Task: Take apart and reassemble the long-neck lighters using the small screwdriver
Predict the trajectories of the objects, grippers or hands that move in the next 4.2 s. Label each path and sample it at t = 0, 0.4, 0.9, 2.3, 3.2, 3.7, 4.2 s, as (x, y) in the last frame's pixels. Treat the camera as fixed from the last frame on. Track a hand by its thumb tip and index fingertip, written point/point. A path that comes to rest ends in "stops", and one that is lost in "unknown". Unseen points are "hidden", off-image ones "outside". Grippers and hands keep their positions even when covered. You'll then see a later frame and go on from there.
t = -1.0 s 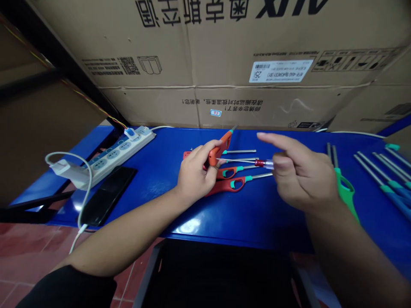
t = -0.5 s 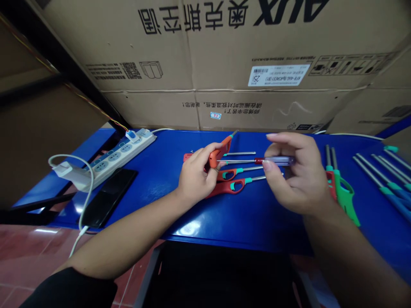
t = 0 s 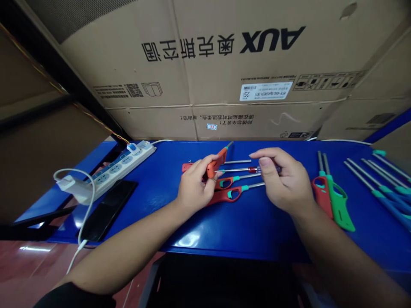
small screwdriver with clear purple handle: (253, 169) (252, 168) (251, 166) (248, 185) (242, 191) (251, 182) (250, 184)
orange long-neck lighter: (217, 162) (217, 162) (217, 163) (225, 164) (224, 164) (227, 162) (229, 162)
left hand: (218, 172)/(218, 157) (219, 172)/(218, 157) (219, 173)/(219, 158) (217, 182)/(229, 166) (218, 181)/(228, 166) (224, 179)/(231, 168) (220, 181)/(231, 169)
right hand: (257, 165)/(252, 155) (255, 167)/(255, 151) (256, 167)/(254, 148) (227, 187)/(227, 188) (230, 180)/(230, 184) (227, 187)/(234, 190) (229, 190)/(232, 191)

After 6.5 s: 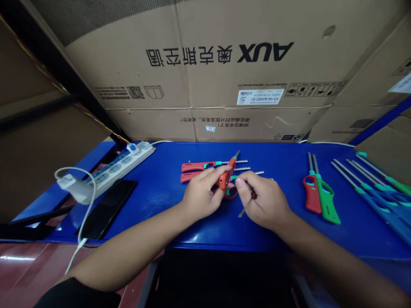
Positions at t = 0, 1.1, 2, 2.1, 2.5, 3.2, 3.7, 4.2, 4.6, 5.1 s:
small screwdriver with clear purple handle: (252, 197) (260, 181) (265, 199) (265, 199) (274, 189) (259, 198) (250, 203) (243, 223) (240, 180) (189, 150)
orange long-neck lighter: (227, 173) (227, 176) (228, 176) (228, 177) (229, 176) (227, 176) (229, 179) (223, 177) (211, 191) (226, 215)
left hand: (221, 185)/(231, 169) (227, 184)/(231, 170) (232, 188)/(229, 172) (232, 188)/(230, 172) (228, 187)/(232, 173) (224, 186)/(233, 172) (222, 189)/(235, 174) (217, 190)/(229, 172) (210, 201)/(207, 186) (213, 226)/(215, 211)
right hand: (237, 183)/(236, 187) (247, 186)/(255, 177) (266, 201)/(262, 200) (266, 201)/(263, 200) (277, 193)/(275, 172) (241, 192)/(245, 193) (236, 193)/(234, 195) (231, 195)/(238, 196) (227, 166)/(227, 166) (186, 160)/(187, 157)

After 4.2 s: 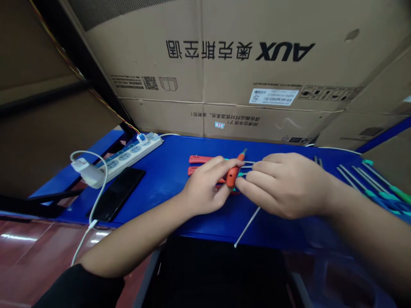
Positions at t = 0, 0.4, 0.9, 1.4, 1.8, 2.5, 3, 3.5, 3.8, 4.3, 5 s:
small screwdriver with clear purple handle: (256, 214) (251, 175) (196, 144) (224, 151) (308, 191) (330, 209) (316, 192) (235, 167) (252, 160) (240, 175) (241, 171)
orange long-neck lighter: (234, 171) (222, 184) (231, 210) (228, 207) (230, 206) (249, 194) (242, 194) stops
red long-neck lighter: (319, 197) (319, 197) (319, 197) (319, 197) (319, 197) (319, 197) (326, 189) (231, 147) (220, 143) (224, 147) (220, 148)
red long-neck lighter: (200, 160) (200, 160) (200, 160) (209, 161) (219, 160) (242, 155) (247, 155) (237, 155) stops
red long-neck lighter: (193, 170) (193, 170) (193, 170) (209, 170) (219, 171) (245, 163) (246, 163) (237, 164) (233, 164) stops
orange long-neck lighter: hidden hidden (218, 179) (218, 179) (225, 181) (248, 172) (250, 173) (239, 173) (233, 173) stops
red long-neck lighter: (233, 188) (233, 188) (233, 188) (233, 188) (232, 192) (253, 182) (258, 182) (238, 179) stops
left hand: (229, 183)/(243, 166) (223, 192)/(219, 178) (219, 218)/(221, 204) (210, 183)/(200, 160) (227, 195)/(215, 166) (254, 195)/(245, 164) (245, 181)/(249, 165) (233, 157)/(235, 165) (210, 140)/(221, 153) (215, 150)/(223, 153) (212, 150)/(222, 153)
right hand: (246, 187)/(250, 190) (240, 161)/(240, 161) (193, 154)/(195, 151) (222, 155)/(220, 153) (297, 191)/(295, 186) (314, 203)/(325, 200) (313, 194)/(314, 187) (232, 169)/(234, 158) (252, 162)/(252, 160) (239, 177)/(238, 178) (245, 170)/(239, 162)

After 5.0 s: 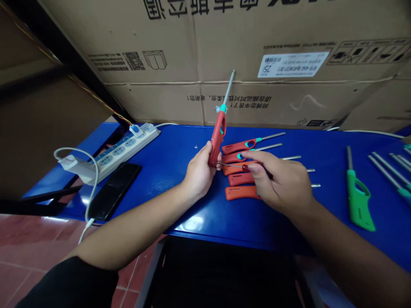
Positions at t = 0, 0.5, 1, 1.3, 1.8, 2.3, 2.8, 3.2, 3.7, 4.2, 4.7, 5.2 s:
small screwdriver with clear purple handle: (245, 167) (245, 169) (246, 167) (247, 167) (248, 167) (248, 168) (248, 166) (249, 167) (249, 164) (237, 179) (239, 179) (240, 175)
red long-neck lighter: (218, 139) (219, 141) (218, 142) (218, 141) (218, 142) (218, 143) (221, 146) (222, 147) (219, 144) (223, 146) (226, 144) (226, 143)
left hand: (210, 141)/(223, 144) (209, 141)/(229, 145) (210, 140)/(228, 146) (209, 140)/(227, 145) (209, 140)/(226, 145) (211, 140)/(228, 147) (214, 144)/(229, 150) (215, 144)/(229, 152) (212, 144)/(227, 149) (221, 147)/(231, 152) (235, 156)/(233, 156) (237, 158)/(232, 155)
right hand: (250, 167)/(242, 156) (250, 171)/(242, 161) (248, 172)/(247, 151) (248, 172)/(247, 150) (250, 167)/(248, 148) (251, 173)/(253, 141) (253, 167)/(247, 159) (255, 165)/(248, 152) (255, 168)/(241, 156) (233, 174)/(228, 171) (237, 174)/(233, 175) (239, 177)/(235, 176)

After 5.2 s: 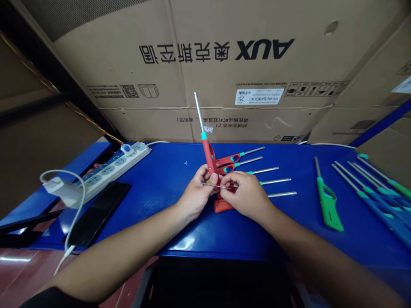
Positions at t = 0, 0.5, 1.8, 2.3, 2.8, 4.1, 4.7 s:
small screwdriver with clear purple handle: (226, 187) (228, 194) (184, 159) (337, 170) hidden (219, 189) (216, 184)
red long-neck lighter: (210, 160) (214, 161) (121, 124) (250, 237) (251, 222) (228, 221) (228, 221)
green long-neck lighter: (328, 204) (328, 204) (328, 204) (328, 204) hidden (185, 154) (175, 156)
left hand: (220, 173)/(218, 170) (222, 173)/(222, 171) (132, 135)/(144, 127) (244, 240)/(233, 232) (243, 229)/(250, 214) (178, 157)/(198, 154) (170, 165)/(186, 155)
right hand: (226, 189)/(222, 189) (228, 194)/(225, 195) (183, 162)/(185, 158) (316, 168)/(322, 172) unknown

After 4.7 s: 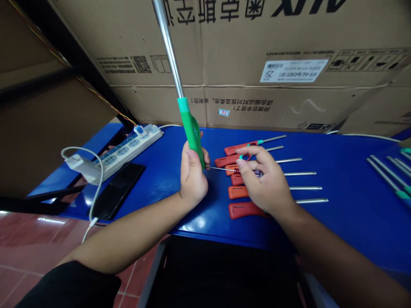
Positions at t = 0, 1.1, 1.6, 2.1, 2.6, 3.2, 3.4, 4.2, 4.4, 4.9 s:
small screwdriver with clear purple handle: (236, 170) (237, 167) (237, 167) (237, 168) (237, 167) (237, 166) (238, 169) (237, 190) (236, 190) (232, 193)
green long-neck lighter: (193, 137) (196, 137) (197, 139) (199, 140) (199, 140) (198, 140) (199, 140) (216, 149) (217, 150) (220, 142)
left hand: (188, 147)/(204, 137) (189, 140)/(207, 138) (191, 139)/(208, 139) (192, 139)/(209, 139) (191, 140)/(209, 141) (191, 139)/(209, 142) (192, 139)/(209, 142) (210, 148)/(223, 156) (211, 149)/(224, 157) (219, 152)/(227, 160)
right hand: (238, 163)/(234, 158) (240, 165)/(232, 158) (239, 170)/(234, 146) (240, 166)/(234, 157) (242, 168)/(238, 149) (238, 171)/(234, 152) (241, 167)/(232, 157) (228, 180)/(222, 179) (228, 180)/(223, 182) (228, 180)/(224, 183)

